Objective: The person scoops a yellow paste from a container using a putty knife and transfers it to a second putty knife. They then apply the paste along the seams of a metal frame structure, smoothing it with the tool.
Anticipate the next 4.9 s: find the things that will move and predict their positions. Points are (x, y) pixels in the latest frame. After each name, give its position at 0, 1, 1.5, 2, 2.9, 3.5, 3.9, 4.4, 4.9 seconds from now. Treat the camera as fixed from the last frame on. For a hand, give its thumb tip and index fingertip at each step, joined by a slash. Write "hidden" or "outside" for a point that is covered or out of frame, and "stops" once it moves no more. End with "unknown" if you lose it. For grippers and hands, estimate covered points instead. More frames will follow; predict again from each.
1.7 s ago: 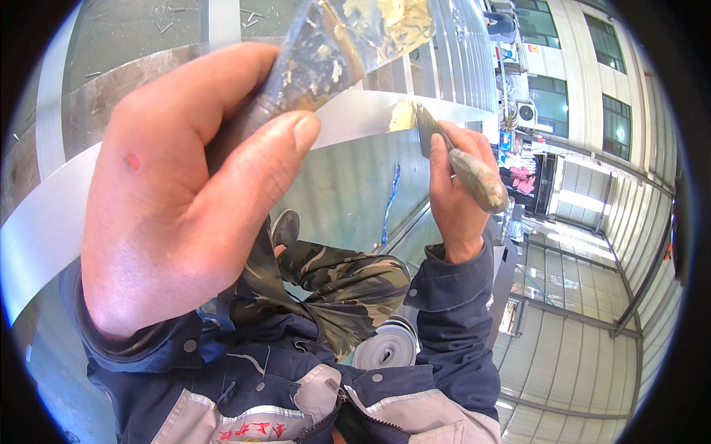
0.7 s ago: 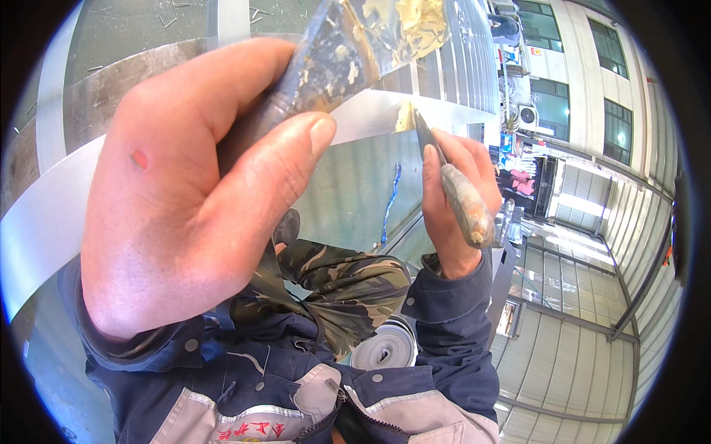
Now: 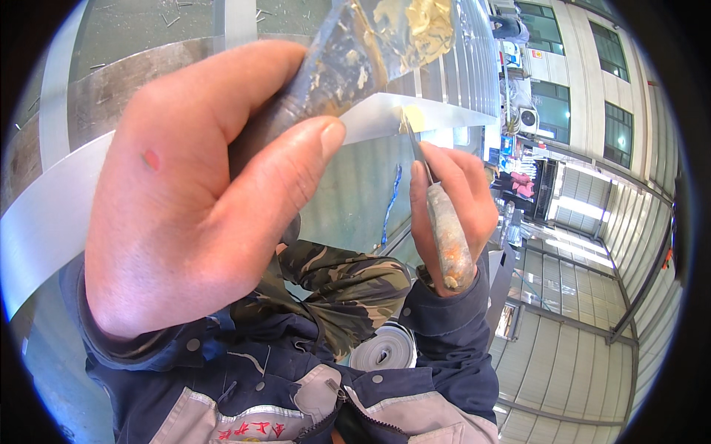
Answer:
wide putty knife loaded with yellow paste: (331, 71) (331, 65) (333, 68) (334, 72) (325, 65) (320, 66) (323, 66) (328, 77) (314, 63)
narrower putty knife with worn gray handle: (432, 186) (467, 168) (455, 170) (442, 185) (483, 181) (473, 151) (457, 161) (445, 185) (461, 241)
left hand: (325, 126)/(326, 76) (307, 124)/(312, 67) (312, 126)/(308, 71) (316, 124)/(307, 74) (299, 120)/(302, 59) (294, 114)/(296, 56) (293, 115)/(298, 55) (304, 129)/(303, 64) (302, 120)/(300, 75)
right hand: (417, 166)/(428, 142) (454, 151)/(459, 138) (440, 155)/(450, 136) (427, 167)/(439, 144) (469, 166)/(475, 150) (455, 138)/(461, 126) (439, 146)/(449, 128) (428, 165)/(437, 143) (442, 223)/(453, 206)

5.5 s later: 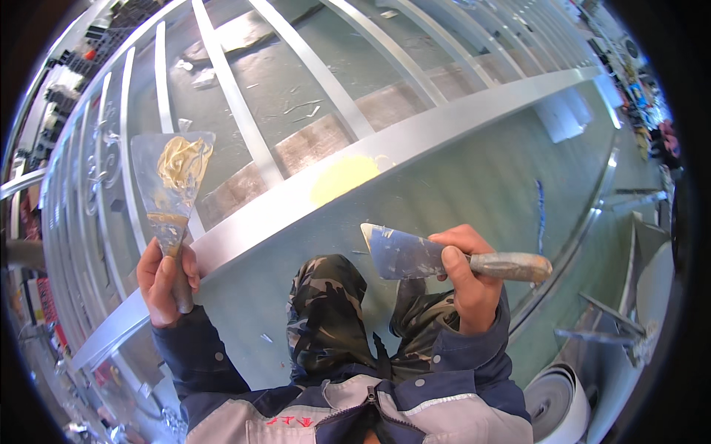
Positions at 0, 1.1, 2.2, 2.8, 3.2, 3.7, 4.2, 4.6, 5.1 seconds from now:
wide putty knife loaded with yellow paste: (170, 222) (182, 362) outside hidden hidden hidden (103, 436) (101, 412) (99, 392)
narrower putty knife with worn gray handle: (453, 261) (484, 286) (443, 284) hidden hidden hidden (77, 414) (79, 389) (99, 382)
left hand: (162, 258)/(179, 232) (180, 396)/(205, 387) outside unknown
right hand: (445, 250)/(432, 242) (473, 269)/(450, 270) (488, 199)/(384, 256) unknown

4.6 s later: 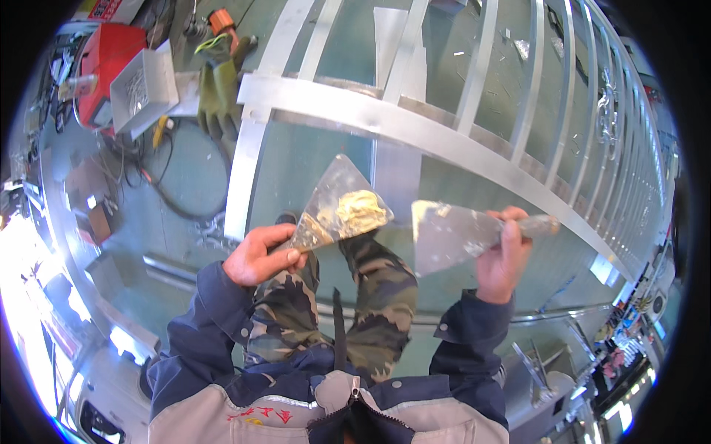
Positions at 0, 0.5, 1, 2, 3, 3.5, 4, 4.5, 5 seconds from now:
wide putty knife loaded with yellow paste: (317, 231) (327, 189) (334, 187) (340, 191) (323, 172) (313, 159) (271, 123) stops
narrower putty knife with worn gray handle: (494, 231) (473, 218) (450, 245) (428, 227) (445, 224) (435, 219) (414, 204) (395, 199) (392, 195)
left hand: (295, 253)/(310, 247) (304, 205)/(315, 204) (310, 201)/(323, 198) (318, 203)/(320, 208) (305, 187)/(319, 190) (297, 175)/(312, 177) (259, 141)/(279, 136) stops
right hand: (510, 225)/(504, 212) (486, 215)/(485, 203) (457, 243)/(462, 235) (441, 229)/(440, 218) (459, 227)/(460, 213) (454, 220)/(453, 203) (411, 196)/(414, 201) (394, 203)/(390, 191) (388, 201)/(382, 191)

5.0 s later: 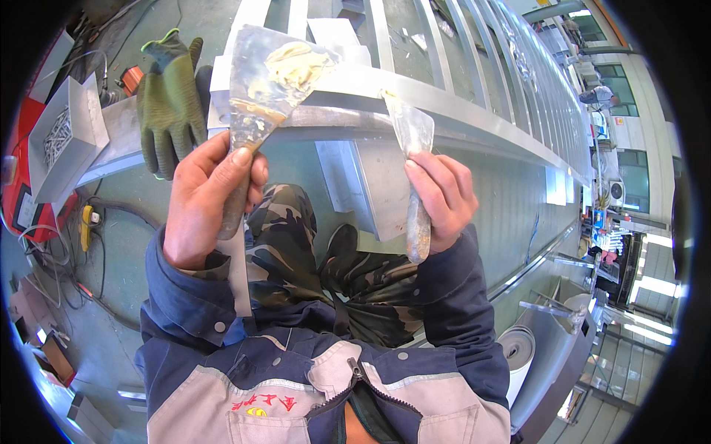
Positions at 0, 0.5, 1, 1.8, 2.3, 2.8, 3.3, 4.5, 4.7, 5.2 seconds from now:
wide putty knife loaded with yellow paste: (253, 120) (252, 119) (240, 130) (242, 139) (244, 137) (240, 137) (238, 137) (237, 140) (235, 138) (204, 138)
narrower putty knife with worn gray handle: (418, 169) (427, 173) (466, 137) (429, 104) (414, 96) (409, 85) (390, 73) (449, 100) (410, 114) (337, 136)
left hand: (243, 148)/(263, 136) (240, 148)/(261, 137) (232, 161)/(252, 153) (234, 171)/(251, 165) (234, 170)/(256, 154) (232, 171)/(251, 166) (232, 170)/(252, 163) (229, 171)/(251, 159) (229, 170)/(249, 160) (201, 170)/(223, 154)
right hand: (410, 182)/(410, 164) (418, 191)/(419, 172) (455, 133)/(462, 123) (423, 101)/(424, 92) (408, 96)/(410, 88) (402, 81)/(404, 67) (378, 73)/(382, 55) (440, 95)/(442, 82) (408, 126)/(402, 103) (345, 145)/(331, 121)

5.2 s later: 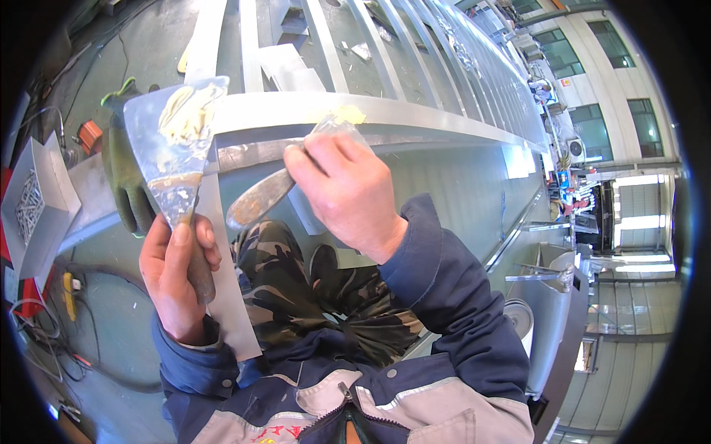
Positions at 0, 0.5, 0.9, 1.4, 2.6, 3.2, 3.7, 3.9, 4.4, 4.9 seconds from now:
wide putty knife loaded with yellow paste: (176, 191) (152, 190) (178, 191) (179, 193) (138, 200) (198, 194) (189, 195) (189, 195) (184, 197) (179, 198)
narrower putty knife with worn gray handle: (302, 166) (298, 186) (339, 168) (317, 188) (271, 217) (407, 171) (404, 156) (402, 153) (409, 186) (363, 188)
left hand: (179, 223)/(197, 203) (157, 224)/(171, 203) (180, 227)/(196, 212) (182, 227)/(198, 212) (143, 238)/(159, 220) (199, 228)/(214, 218) (191, 230)/(204, 204) (191, 230)/(204, 204) (187, 231)/(200, 205) (182, 233)/(196, 203)
right hand: (311, 174)/(295, 154) (303, 194)/(285, 171) (347, 170)/(334, 151) (323, 188)/(307, 169) (275, 214)/(265, 186) (409, 174)/(416, 166) (409, 158)/(412, 150) (408, 156)/(411, 148) (403, 187)/(416, 180) (352, 174)/(373, 154)

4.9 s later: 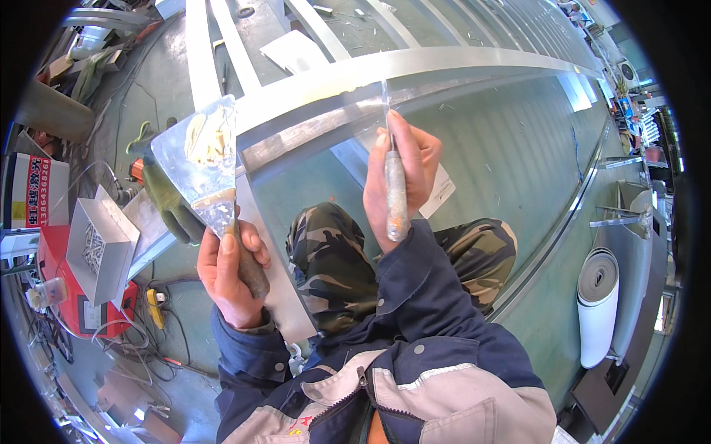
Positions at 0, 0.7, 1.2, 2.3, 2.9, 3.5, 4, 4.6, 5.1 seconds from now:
wide putty knife loaded with yellow paste: (216, 205) (212, 207) (210, 208) (223, 206) (227, 204) (255, 192) (266, 188) (255, 195) (251, 199)
narrower putty knife with worn gray handle: (392, 150) (336, 164) (318, 185) (392, 137) (398, 145) (403, 126) (340, 180) (467, 93) (399, 145)
left hand: (224, 235)/(235, 205) (220, 235)/(231, 205) (219, 239)/(228, 207) (232, 236)/(243, 213) (235, 234)/(245, 207) (266, 224)/(272, 206) (278, 220)/(279, 203) (268, 223)/(270, 204) (263, 228)/(268, 209)
right hand: (378, 139)/(390, 112) (317, 171)/(327, 130) (313, 184)/(312, 151) (391, 148)/(374, 124) (399, 159)/(383, 135) (391, 131)/(379, 103) (336, 176)/(316, 157) (456, 87)/(446, 67) (397, 149)/(375, 116)

